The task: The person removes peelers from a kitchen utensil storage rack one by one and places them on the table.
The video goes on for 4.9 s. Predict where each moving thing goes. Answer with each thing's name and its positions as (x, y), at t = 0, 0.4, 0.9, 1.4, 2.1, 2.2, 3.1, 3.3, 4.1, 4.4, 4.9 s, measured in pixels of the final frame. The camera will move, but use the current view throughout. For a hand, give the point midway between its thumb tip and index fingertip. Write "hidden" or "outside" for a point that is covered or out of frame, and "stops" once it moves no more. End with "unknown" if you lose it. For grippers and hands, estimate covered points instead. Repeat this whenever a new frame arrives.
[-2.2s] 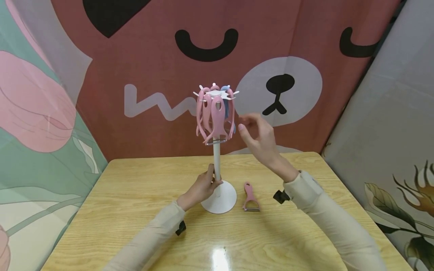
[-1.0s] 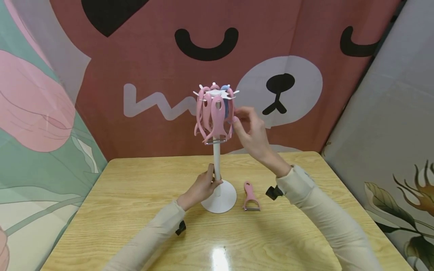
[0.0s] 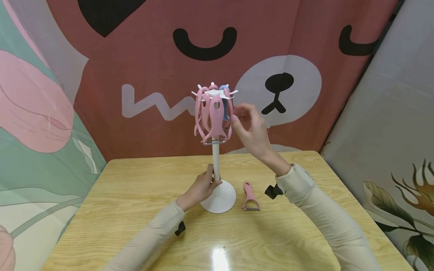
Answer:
pink peeler: (231, 114) (231, 114) (233, 113) (235, 113) (237, 112) (238, 112) (240, 113) (241, 114) (242, 116) (243, 118) (244, 122)
right hand: (235, 113) (235, 110) (235, 110) (236, 111) (238, 109) (239, 110) (242, 111) (242, 112) (244, 115) (245, 116) (246, 120)

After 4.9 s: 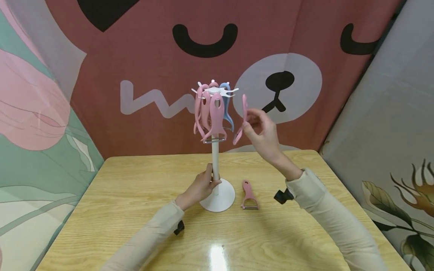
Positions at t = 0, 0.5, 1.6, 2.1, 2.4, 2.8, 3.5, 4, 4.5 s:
pink peeler: (244, 120) (245, 124) (248, 130) (249, 133) (251, 135) (252, 137) (255, 143) (257, 148) (259, 153)
right hand: (247, 118) (247, 122) (251, 129) (251, 131) (254, 133) (256, 135) (258, 139) (259, 144) (261, 149)

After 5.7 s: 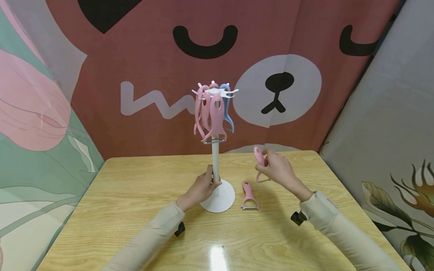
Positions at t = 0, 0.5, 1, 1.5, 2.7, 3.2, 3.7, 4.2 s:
pink peeler: (261, 164) (262, 171) (263, 179) (264, 187) (266, 195) stops
right hand: (262, 160) (263, 167) (264, 175) (265, 184) (266, 195) (266, 194) (266, 193) (266, 184)

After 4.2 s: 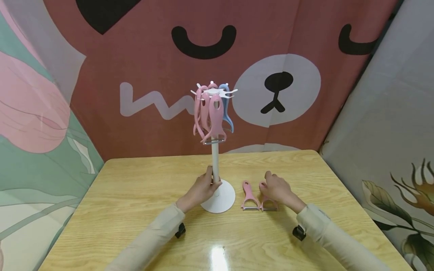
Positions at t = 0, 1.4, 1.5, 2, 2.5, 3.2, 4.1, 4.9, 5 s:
right hand: (266, 184) (257, 180) (256, 180) (252, 175) (249, 168) (247, 162) (243, 149) (235, 139) (234, 138)

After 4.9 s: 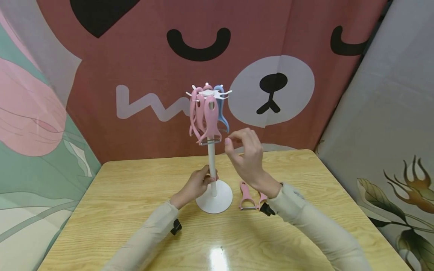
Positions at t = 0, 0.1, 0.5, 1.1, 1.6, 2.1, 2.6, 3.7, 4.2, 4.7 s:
pink peeler: (212, 121) (212, 121) (212, 121) (212, 121) (212, 121) (213, 121) (214, 119) (216, 120) (222, 124) (226, 125)
right hand: (230, 139) (229, 138) (222, 133) (214, 129) (214, 128) (215, 127) (216, 126) (218, 126) (224, 129) (227, 130)

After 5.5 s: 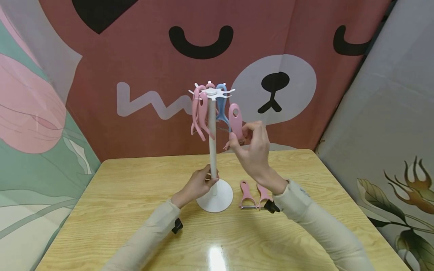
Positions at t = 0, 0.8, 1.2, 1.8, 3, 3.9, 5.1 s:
pink peeler: (237, 129) (244, 133) (247, 137) (250, 143) (258, 159) (268, 173) (279, 189)
right hand: (239, 133) (247, 138) (250, 141) (252, 148) (260, 162) (271, 174) (278, 188)

